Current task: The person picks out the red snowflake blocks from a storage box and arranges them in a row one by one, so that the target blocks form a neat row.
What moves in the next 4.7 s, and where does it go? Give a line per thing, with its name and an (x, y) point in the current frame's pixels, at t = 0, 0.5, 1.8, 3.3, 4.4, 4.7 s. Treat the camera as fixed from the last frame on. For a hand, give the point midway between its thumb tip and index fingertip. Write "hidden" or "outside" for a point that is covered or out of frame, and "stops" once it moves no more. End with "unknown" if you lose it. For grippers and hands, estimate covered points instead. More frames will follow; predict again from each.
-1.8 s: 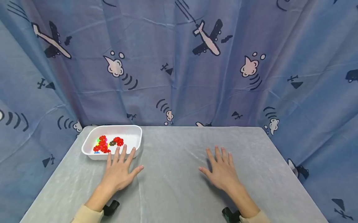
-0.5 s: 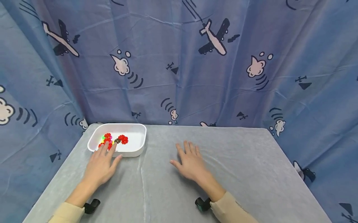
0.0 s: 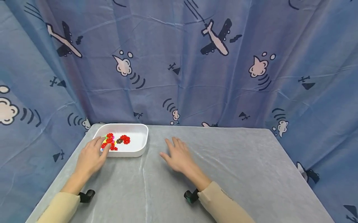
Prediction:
white plastic storage box: (120, 140) (120, 140) (121, 140) (157, 148) (169, 156) (170, 157)
left hand: (114, 142) (108, 139) (108, 140) (139, 147) (152, 156) (152, 156)
right hand: (169, 145) (162, 140) (150, 140) (187, 150) (200, 160) (201, 160)

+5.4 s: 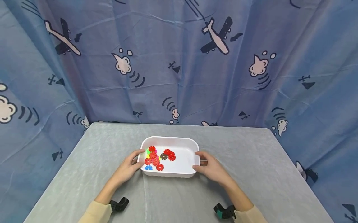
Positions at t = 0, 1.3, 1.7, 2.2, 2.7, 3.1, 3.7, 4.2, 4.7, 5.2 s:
red snowflake block: (160, 167) (160, 167) (160, 167) (160, 167) (159, 166) (159, 166) (165, 161) (181, 151) (198, 141) (206, 145)
right hand: (200, 159) (178, 156) (169, 161) (167, 166) (167, 167) (168, 166) (173, 160) (188, 151) (206, 140) (214, 144)

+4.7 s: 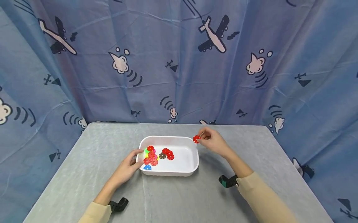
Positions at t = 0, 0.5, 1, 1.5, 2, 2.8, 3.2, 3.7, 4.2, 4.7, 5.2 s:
red snowflake block: (196, 139) (205, 144) (205, 147) stops
right hand: (204, 138) (213, 142) (213, 146) (212, 146) (211, 141) (185, 143) (170, 149) (162, 156) (161, 161) stops

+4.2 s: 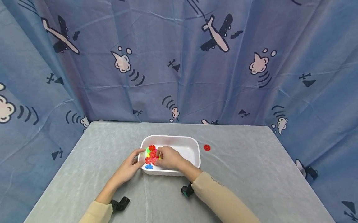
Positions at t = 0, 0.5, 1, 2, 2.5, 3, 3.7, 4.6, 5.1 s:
red snowflake block: (155, 162) (156, 162) (156, 160) (173, 156) (186, 153) (202, 145) (214, 146) stops
right hand: (163, 161) (163, 161) (163, 160) (180, 157) (194, 153) (210, 145) (222, 145) (221, 144) (209, 139)

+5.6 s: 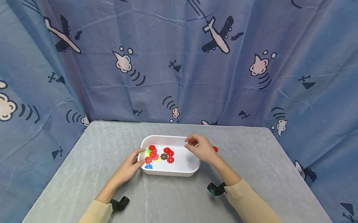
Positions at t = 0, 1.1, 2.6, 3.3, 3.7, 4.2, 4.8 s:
red snowflake block: (171, 160) (171, 160) (171, 160) (171, 159) (169, 158) (176, 150) (200, 141)
right hand: (191, 144) (177, 159) (177, 159) (177, 159) (177, 156) (184, 149) (208, 140)

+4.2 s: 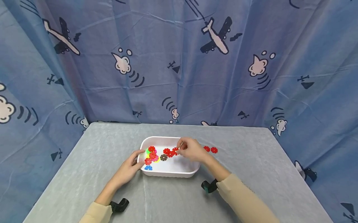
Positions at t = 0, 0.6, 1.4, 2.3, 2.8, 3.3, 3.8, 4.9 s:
red snowflake block: (176, 151) (199, 142) (222, 147) (222, 150) stops
right hand: (184, 150) (207, 141) (229, 145) (229, 141) (219, 135) (199, 139) (184, 145) (177, 154)

